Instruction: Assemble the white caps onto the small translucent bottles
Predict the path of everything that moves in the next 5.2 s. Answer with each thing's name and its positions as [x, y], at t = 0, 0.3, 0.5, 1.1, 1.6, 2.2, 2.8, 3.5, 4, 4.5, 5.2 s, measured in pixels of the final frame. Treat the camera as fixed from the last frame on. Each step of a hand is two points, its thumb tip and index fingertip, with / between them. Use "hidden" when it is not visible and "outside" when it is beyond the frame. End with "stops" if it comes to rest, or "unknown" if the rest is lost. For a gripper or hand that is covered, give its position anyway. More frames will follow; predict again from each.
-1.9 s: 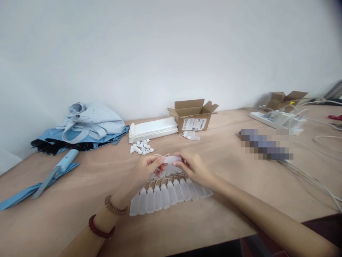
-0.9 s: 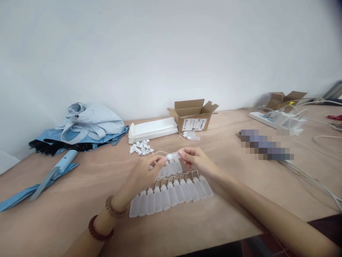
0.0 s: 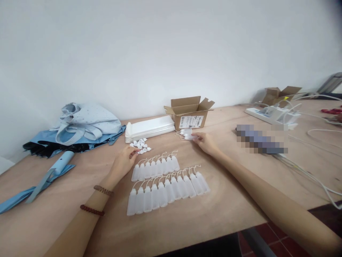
small translucent bottle: [175, 163] [175, 163] [175, 163] [175, 163] [177, 163] [166, 159] [168, 159] [169, 161] [169, 163] [173, 161] [174, 162]
small white cap: hidden hidden hidden [136, 152] [137, 148] [160, 154] [162, 158] [163, 161] stops
left hand: [138, 153]/[141, 152] [139, 153]/[141, 152] [139, 153]/[141, 152] [139, 154]/[138, 155] [142, 152]/[138, 150] [161, 155]/[159, 152] [165, 160]/[162, 156] [167, 163]/[162, 161] [165, 157]/[165, 170] [169, 164]/[168, 162] [170, 163]/[170, 167]
right hand: [195, 139]/[191, 135] [195, 139]/[192, 135] [196, 138]/[192, 135] [187, 146]/[186, 147] [178, 163]/[176, 167] [172, 168]/[167, 170] [172, 162]/[175, 162] [173, 161]/[178, 160] [172, 160]/[177, 160] [175, 156]/[180, 156] [173, 153]/[177, 157]

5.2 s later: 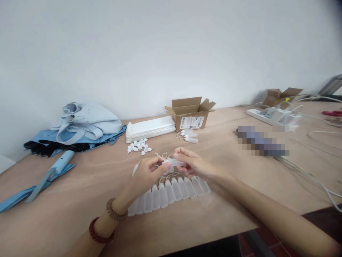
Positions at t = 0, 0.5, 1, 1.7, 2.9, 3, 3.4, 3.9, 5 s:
small translucent bottle: [174, 163] [171, 159] [172, 158] [172, 157] [170, 161] [171, 161] [171, 160] [190, 141] [193, 140]
small white cap: [166, 163] [165, 161] [163, 160] [163, 159] [165, 162] [164, 162] [164, 161] [185, 143] [188, 140]
left hand: [171, 163]/[171, 168] [169, 164]/[170, 165] [167, 157]/[170, 168] [166, 158]/[171, 168] [167, 162]/[166, 175] [167, 163]/[165, 176] [165, 164]/[165, 167] [126, 153]/[128, 150] [134, 154]/[137, 154]
right hand: [174, 154]/[178, 158] [174, 157]/[173, 159] [174, 160]/[171, 156] [174, 158]/[171, 158] [173, 156]/[178, 165] [172, 156]/[176, 165] [172, 155]/[182, 162] [192, 141]/[189, 141] [193, 141]/[190, 137]

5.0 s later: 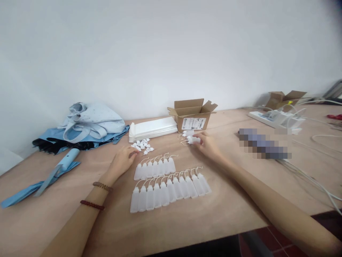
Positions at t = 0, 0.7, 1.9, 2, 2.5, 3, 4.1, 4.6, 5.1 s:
small translucent bottle: [172, 165] [173, 165] [169, 160] [168, 159] [169, 162] [168, 160] [171, 160] [173, 158] [173, 157]
small white cap: hidden [146, 151] [163, 155] [163, 154] [164, 158] [162, 158] [164, 159] stops
left hand: [137, 153]/[140, 153] [147, 153]/[148, 151] [164, 157]/[165, 153] [164, 157]/[165, 153] [165, 159]/[166, 157] [163, 157]/[163, 157] [165, 158]/[167, 160] stops
right hand: [194, 142]/[192, 138] [175, 168]/[171, 168] [176, 169]/[170, 172] [177, 170]/[170, 173] [177, 171]/[173, 177] [180, 166]/[169, 170] [177, 155]/[177, 160] [178, 152]/[178, 157] [178, 152]/[180, 157]

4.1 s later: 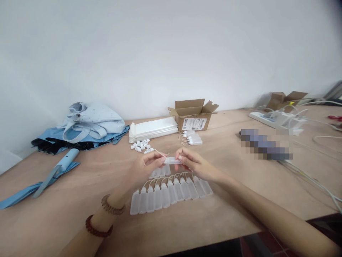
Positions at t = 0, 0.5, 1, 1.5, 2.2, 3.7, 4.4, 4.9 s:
small translucent bottle: [172, 161] [174, 158] [174, 157] [174, 157] [175, 157] [174, 161] [175, 162] [180, 149]
small white cap: [164, 160] [165, 158] [165, 158] [165, 159] [166, 159] [166, 163] [168, 164] [174, 150]
left hand: [165, 159]/[167, 160] [165, 160]/[167, 160] [167, 160]/[169, 161] [166, 158]/[167, 166] [167, 160]/[168, 165] [167, 159]/[167, 172] [170, 165]/[166, 171] [139, 152]/[144, 150]
right hand: [178, 156]/[177, 161] [179, 153]/[179, 158] [179, 152]/[180, 158] [176, 161]/[175, 157] [177, 159]/[175, 160] [177, 155]/[181, 167] [175, 154]/[185, 164] [185, 145]/[184, 150]

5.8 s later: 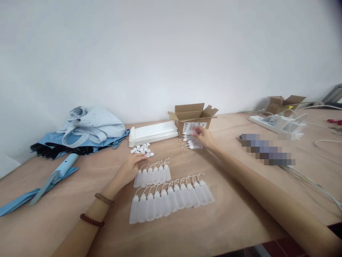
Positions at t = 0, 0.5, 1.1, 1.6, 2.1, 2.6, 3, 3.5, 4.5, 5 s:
small translucent bottle: [167, 173] [167, 173] [168, 174] [172, 167] [171, 166] [168, 165] [168, 165] [169, 163] [168, 165] [167, 167]
small white cap: hidden hidden hidden [149, 156] [159, 163] [160, 162] [161, 163] [160, 163] [162, 164] [161, 168]
left hand: [137, 163]/[148, 159] [140, 160]/[149, 160] [146, 160]/[150, 159] [150, 160]/[150, 160] [162, 165]/[163, 161] [163, 165]/[163, 162] [163, 165]/[163, 161] [164, 166]/[163, 161] [164, 168]/[164, 162] [165, 163]/[160, 177]
right hand: [193, 133]/[193, 131] [197, 134]/[195, 131] [174, 172]/[168, 176] [171, 171]/[170, 175] [175, 176]/[165, 177] [176, 175]/[168, 176] [176, 174]/[171, 177] [180, 170]/[169, 173] [181, 168]/[173, 173] [182, 171]/[172, 176]

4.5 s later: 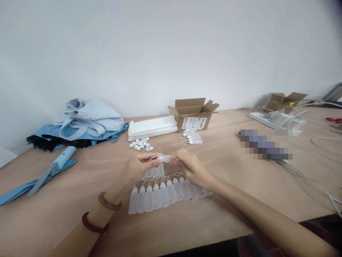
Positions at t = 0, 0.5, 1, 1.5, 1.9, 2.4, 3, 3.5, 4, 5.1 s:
small translucent bottle: [167, 158] [165, 160] [166, 159] [167, 159] [168, 159] [169, 158] [167, 159] [169, 160] [190, 137] [194, 135]
small white cap: [161, 158] [160, 161] [161, 159] [161, 160] [162, 160] [162, 159] [161, 161] [162, 160] [185, 136] [189, 134]
left hand: [163, 161]/[163, 155] [163, 156]/[159, 170] [166, 161]/[164, 161] [165, 157]/[165, 162] [167, 164]/[167, 162] [167, 162]/[167, 167] [164, 155]/[164, 168] [165, 162]/[164, 164] [144, 151]/[146, 151] [145, 151]/[149, 150]
right hand: [180, 162]/[172, 166] [180, 165]/[171, 169] [179, 162]/[172, 166] [179, 159]/[172, 163] [179, 157]/[175, 161] [179, 156]/[174, 156] [173, 160]/[169, 158] [173, 159]/[169, 160] [192, 138]/[188, 134] [198, 134]/[192, 130]

